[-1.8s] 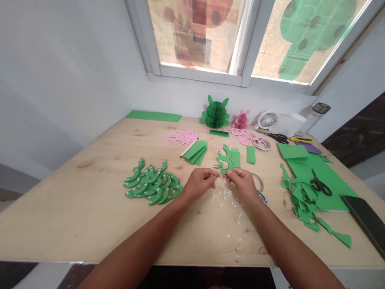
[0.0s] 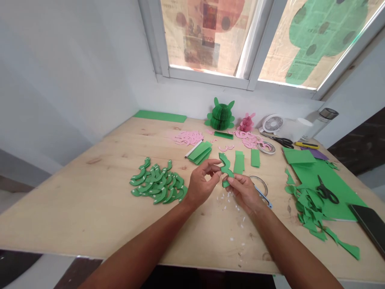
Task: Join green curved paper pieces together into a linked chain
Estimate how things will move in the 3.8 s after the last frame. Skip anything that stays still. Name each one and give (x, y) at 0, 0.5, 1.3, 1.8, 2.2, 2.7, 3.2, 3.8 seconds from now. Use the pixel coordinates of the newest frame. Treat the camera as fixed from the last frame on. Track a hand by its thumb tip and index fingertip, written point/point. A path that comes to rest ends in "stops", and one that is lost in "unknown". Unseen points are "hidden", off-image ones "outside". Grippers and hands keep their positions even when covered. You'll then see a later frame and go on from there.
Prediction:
left hand: (221, 174)/(221, 164) (223, 173)/(221, 174) (223, 172)/(221, 177) (222, 174)/(220, 177) (222, 172)/(220, 176) (222, 171)/(221, 174) (213, 166)/(214, 168) (138, 178)/(134, 178)
right hand: (228, 179)/(224, 181) (227, 180)/(223, 183) (226, 179)/(225, 187) (229, 177)/(227, 187) (228, 177)/(226, 186) (229, 176)/(224, 181) (234, 173)/(229, 174) (232, 174)/(227, 175)

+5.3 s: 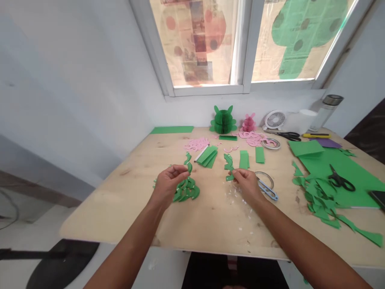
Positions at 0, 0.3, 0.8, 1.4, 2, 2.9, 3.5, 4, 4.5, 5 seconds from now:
green double-curved paper piece: (188, 164) (217, 161) (226, 162) (223, 160) (225, 163) (228, 163) (223, 165) (222, 166) stops
left hand: (190, 175)/(186, 171) (215, 169)/(214, 166) (227, 176)/(225, 171) (224, 174)/(223, 171) (222, 166)/(221, 168) (228, 166)/(227, 169) (224, 166)/(223, 169) stops
right hand: (232, 171)/(229, 176) (235, 169)/(231, 173) (237, 166)/(232, 170) (237, 167)/(233, 169) (234, 169)/(231, 172) (234, 168)/(230, 171) (230, 171)/(226, 173) stops

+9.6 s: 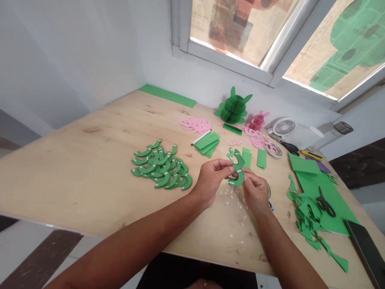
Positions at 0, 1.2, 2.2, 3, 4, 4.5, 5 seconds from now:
layered green curved paper chain: (239, 168) (236, 167) (238, 170) (238, 171) (242, 181) stops
left hand: (236, 168)/(234, 166) (235, 168)/(232, 165) (237, 173)/(234, 168) (237, 172)/(234, 173) (241, 180)/(238, 183) (242, 181)/(238, 184) (242, 183)/(238, 187)

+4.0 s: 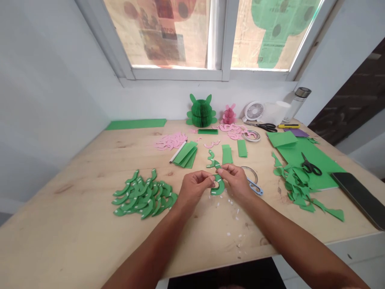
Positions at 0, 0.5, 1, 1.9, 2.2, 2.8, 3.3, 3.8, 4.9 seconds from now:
layered green curved paper chain: (218, 178) (219, 180) (220, 181) (222, 183) (223, 184) (214, 173) (213, 170) (214, 168) (217, 164)
left hand: (216, 178)/(215, 181) (217, 178)/(216, 182) (218, 181)/(217, 185) (219, 183)/(219, 186) (220, 184)/(219, 188) (211, 173)/(210, 177) (207, 170)/(210, 174) (210, 171)/(212, 174) (220, 183)/(218, 175)
right hand: (217, 171)/(218, 173) (219, 170)/(218, 170) (219, 169)/(219, 171) (224, 165)/(220, 172) (221, 167)/(220, 172) (217, 171)/(216, 180) (214, 173)/(213, 177) (216, 171)/(216, 176) (220, 168)/(220, 170)

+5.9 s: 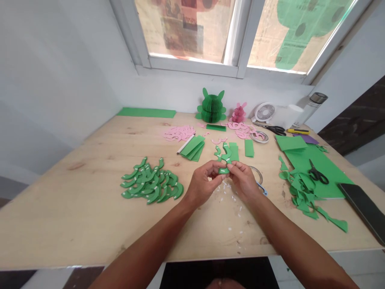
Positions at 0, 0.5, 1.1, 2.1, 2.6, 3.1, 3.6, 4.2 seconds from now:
layered green curved paper chain: (226, 159) (228, 158) (226, 158) (227, 156) (224, 157) (216, 166) (217, 166) (219, 166)
left hand: (228, 176)/(226, 168) (225, 172)/(223, 170) (223, 172)/(222, 171) (222, 170)/(221, 172) (219, 167)/(220, 164) (217, 165)/(215, 167) (217, 165)/(214, 168) (219, 165)/(220, 165)
right hand: (227, 166)/(228, 170) (227, 166)/(226, 170) (227, 168)/(224, 168) (226, 165)/(227, 171) (226, 167)/(227, 173) (219, 175)/(223, 182) (225, 168)/(225, 183) (224, 174)/(223, 180)

